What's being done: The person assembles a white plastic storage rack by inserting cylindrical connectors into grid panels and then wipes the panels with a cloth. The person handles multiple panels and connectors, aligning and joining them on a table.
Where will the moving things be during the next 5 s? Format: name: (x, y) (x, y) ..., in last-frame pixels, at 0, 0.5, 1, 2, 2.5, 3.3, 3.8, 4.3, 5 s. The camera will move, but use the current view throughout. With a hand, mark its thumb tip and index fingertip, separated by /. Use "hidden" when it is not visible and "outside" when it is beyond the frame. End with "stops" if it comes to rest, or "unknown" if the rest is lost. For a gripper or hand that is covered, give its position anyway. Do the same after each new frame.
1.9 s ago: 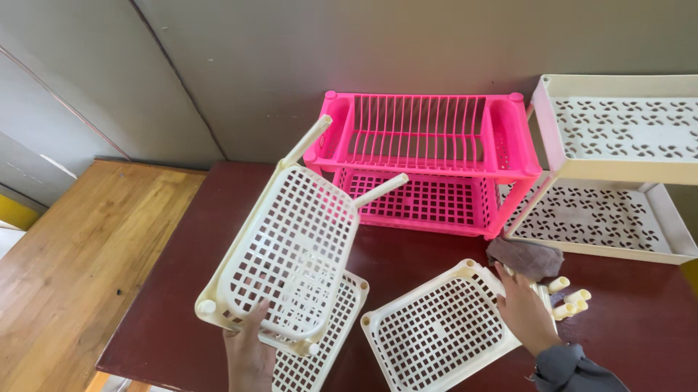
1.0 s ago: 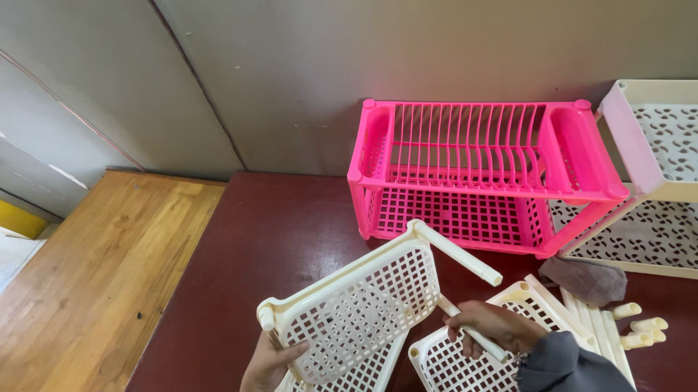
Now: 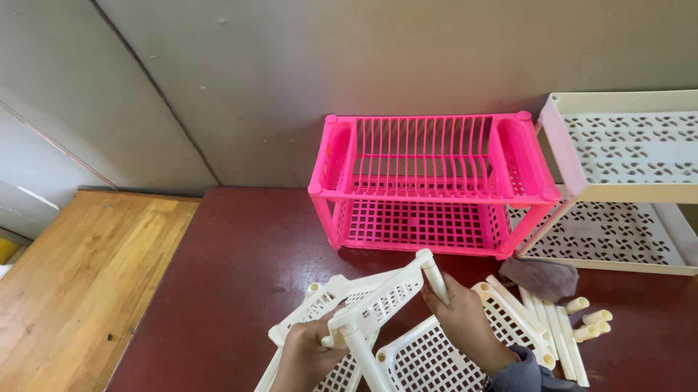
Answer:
white grid tray with corner feet: (360, 305) (402, 304) (436, 299) (355, 304) (288, 298) (287, 261) (289, 252) (285, 267) (275, 274)
white cylindrical connector rod: (438, 289) (500, 280) (531, 297) (441, 350) (390, 327) (363, 290) (349, 298) (343, 285) (342, 287)
white cylindrical connector rod: (371, 367) (478, 390) outside outside (367, 380) (350, 351) (331, 352) (346, 361) (335, 360)
left hand: (352, 344)/(353, 326) (427, 350)/(429, 328) outside/(433, 333) (399, 388)/(392, 354) (351, 368)/(341, 348) (321, 322)/(301, 300) (303, 319)/(296, 300) (298, 315)/(296, 301) (301, 321)/(292, 300)
right hand: (425, 290)/(432, 292) (487, 279)/(495, 266) (503, 291)/(503, 285) (426, 365)/(434, 355) (375, 346)/(376, 341) (330, 283)/(347, 295) (330, 314)/(337, 308) (320, 295)/(324, 290) (318, 284)/(329, 289)

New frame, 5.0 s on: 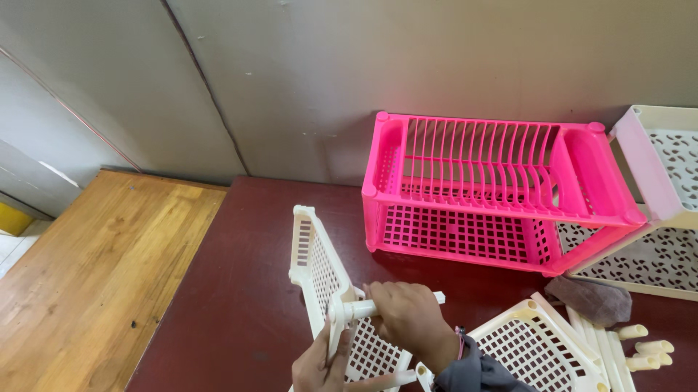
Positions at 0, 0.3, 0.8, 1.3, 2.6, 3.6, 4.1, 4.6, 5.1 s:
white grid tray with corner feet: (322, 283) (336, 285) (319, 284) (261, 307) (422, 325) (375, 374) (326, 329) (311, 314) (345, 272)
white cylindrical connector rod: (395, 305) (403, 335) (400, 317) (496, 291) (580, 329) stops
white cylindrical connector rod: (382, 382) (383, 385) (386, 389) (364, 373) outside outside outside outside (389, 374)
left hand: (345, 336)/(336, 312) (348, 349)/(343, 331) (345, 341)/(329, 318) (304, 352)/(291, 335) outside/(422, 385) outside outside/(340, 376) (317, 361)/(318, 344) (337, 333)/(339, 320)
right hand: (369, 299)/(381, 306) (386, 360)/(398, 354) (372, 320)/(378, 314) (482, 286)/(472, 269) outside outside outside outside outside/(387, 376)

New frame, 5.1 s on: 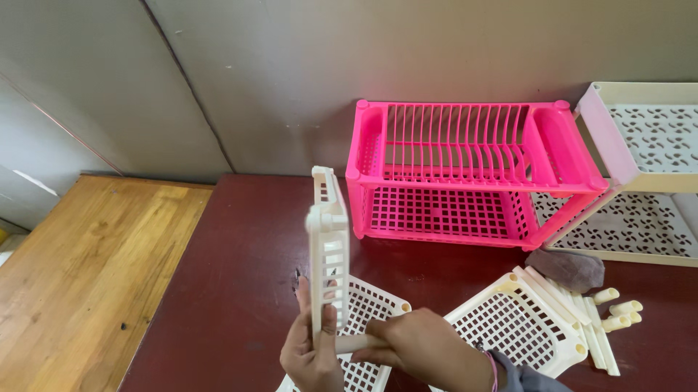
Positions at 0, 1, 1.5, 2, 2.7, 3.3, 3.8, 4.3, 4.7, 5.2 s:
white grid tray with corner feet: (330, 250) (330, 238) (337, 244) (335, 248) (344, 242) (323, 244) (286, 254) (322, 270) (364, 318) (423, 321)
white grid tray with corner sockets: (504, 334) (504, 334) (504, 334) (504, 334) (504, 334) (504, 334) (504, 334) (504, 334) (489, 355) (460, 352)
white cylindrical connector rod: (376, 341) (384, 308) (389, 312) (387, 323) (384, 339) (386, 317) (541, 285) (553, 297) (544, 303) (544, 303)
left hand: (326, 306)/(328, 295) (330, 274)/(329, 264) (339, 273)/(338, 262) (334, 285)/(330, 272) (340, 297)/(337, 279) (328, 275)/(321, 263) (290, 305)/(282, 292) (366, 335)/(358, 322) (429, 377)/(423, 360) (484, 375)/(481, 359)
right hand: (357, 358)/(374, 344) (362, 319)/(383, 311) (367, 329)/(391, 318) (370, 337)/(392, 321) (367, 341)/(382, 344) (370, 331)/(384, 310) (532, 293)/(535, 264) (556, 314)/(559, 309) (540, 338)/(552, 327) (521, 364)/(529, 355)

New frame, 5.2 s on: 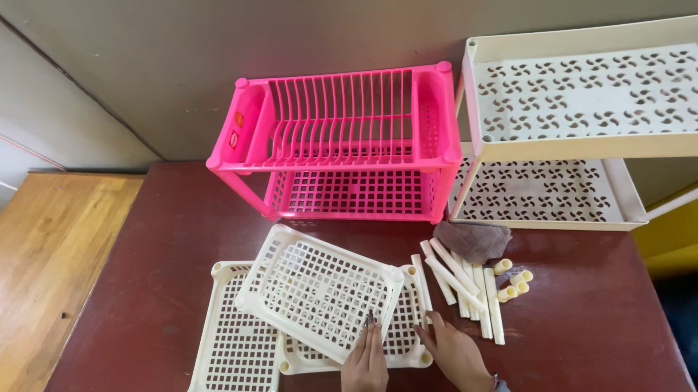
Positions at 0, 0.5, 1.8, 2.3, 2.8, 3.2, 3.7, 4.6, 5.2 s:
white grid tray with corner feet: (322, 294) (328, 285) (214, 274) (220, 260) (229, 252) (217, 235) stops
white grid tray with corner sockets: (354, 321) (352, 322) (352, 319) (344, 314) (296, 302) (318, 306) (343, 314) (337, 316) (331, 309)
gray cloth: (472, 240) (470, 243) (418, 296) (405, 298) (357, 290) (377, 292) (406, 305) (363, 307) (389, 305)
left hand: (377, 340)/(374, 326) (392, 329)/(383, 308) (278, 328)/(280, 306) (256, 319)/(261, 302) (255, 311)/(260, 297) (248, 286)/(252, 269) (255, 276)/(257, 255) (299, 304)/(285, 273) (292, 312)/(287, 274)
right hand: (419, 328)/(432, 318) (474, 268)/(471, 243) (426, 312)/(435, 290) (402, 314)/(420, 294) (353, 310)/(371, 289) (378, 317)/(389, 291) (402, 323)/(408, 298) (355, 316)/(378, 291) (388, 317)/(395, 290)

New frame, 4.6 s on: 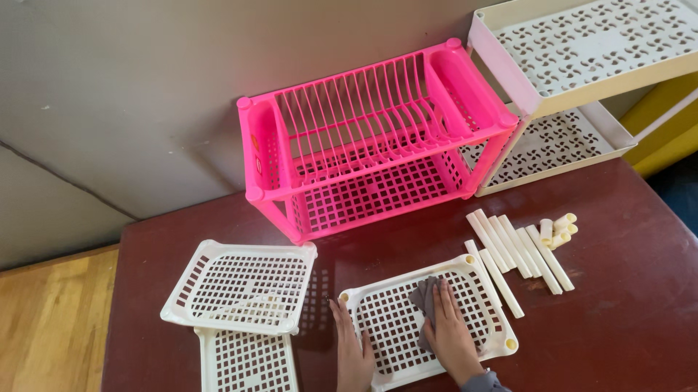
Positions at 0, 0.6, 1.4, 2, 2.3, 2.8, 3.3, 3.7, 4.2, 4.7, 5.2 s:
gray cloth: (431, 306) (451, 296) (454, 301) (408, 337) (410, 340) (413, 333) (366, 336) (430, 322) (371, 328) (408, 328) (381, 324)
left hand: (366, 328)/(340, 299) (362, 339)/(339, 300) (362, 338)/(340, 301) (357, 346)/(328, 310) (384, 335)/(372, 300) (447, 340)/(395, 312) (383, 333)/(363, 315) (445, 335)/(436, 312) (388, 335)/(374, 313) (440, 344)/(418, 307) (405, 321)/(377, 304)
right hand: (425, 319)/(437, 285) (453, 308)/(449, 278) (453, 311)/(455, 279) (452, 326)/(448, 282) (457, 329)/(460, 282) (454, 333)/(464, 287) (453, 338)/(464, 289) (463, 331)/(463, 287) (452, 340)/(463, 289) stops

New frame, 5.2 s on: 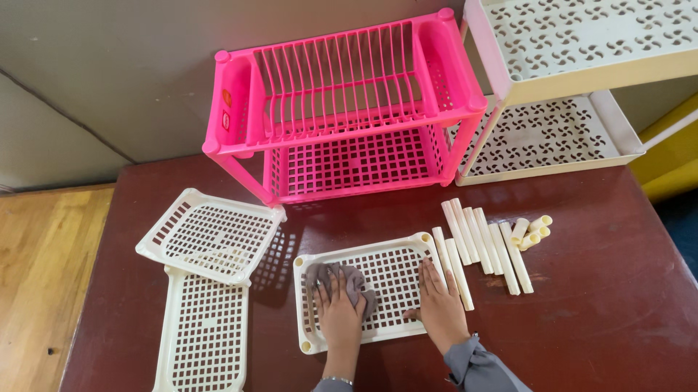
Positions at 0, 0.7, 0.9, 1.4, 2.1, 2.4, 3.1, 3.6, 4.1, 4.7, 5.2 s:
gray cloth: (339, 290) (329, 286) (373, 285) (323, 288) (342, 280) (383, 289) (357, 288) (390, 282) (346, 276) (325, 281) (360, 285)
left hand: (361, 291)/(340, 271) (348, 298)/(336, 272) (391, 302)/(378, 275) (340, 308)/(329, 280) (368, 295)/(355, 270) (389, 327)/(392, 299) (353, 318)/(365, 291) (411, 313)/(404, 284) (368, 292)/(354, 269) (343, 302)/(334, 278) (371, 314)/(374, 289)
right hand: (402, 315)/(423, 268) (403, 315)/(424, 268) (416, 306)/(422, 265) (399, 315)/(422, 268) (400, 317)/(421, 271) (407, 311)/(421, 268) (399, 316)/(421, 268) (423, 301)/(420, 268) (404, 317)/(422, 270) stops

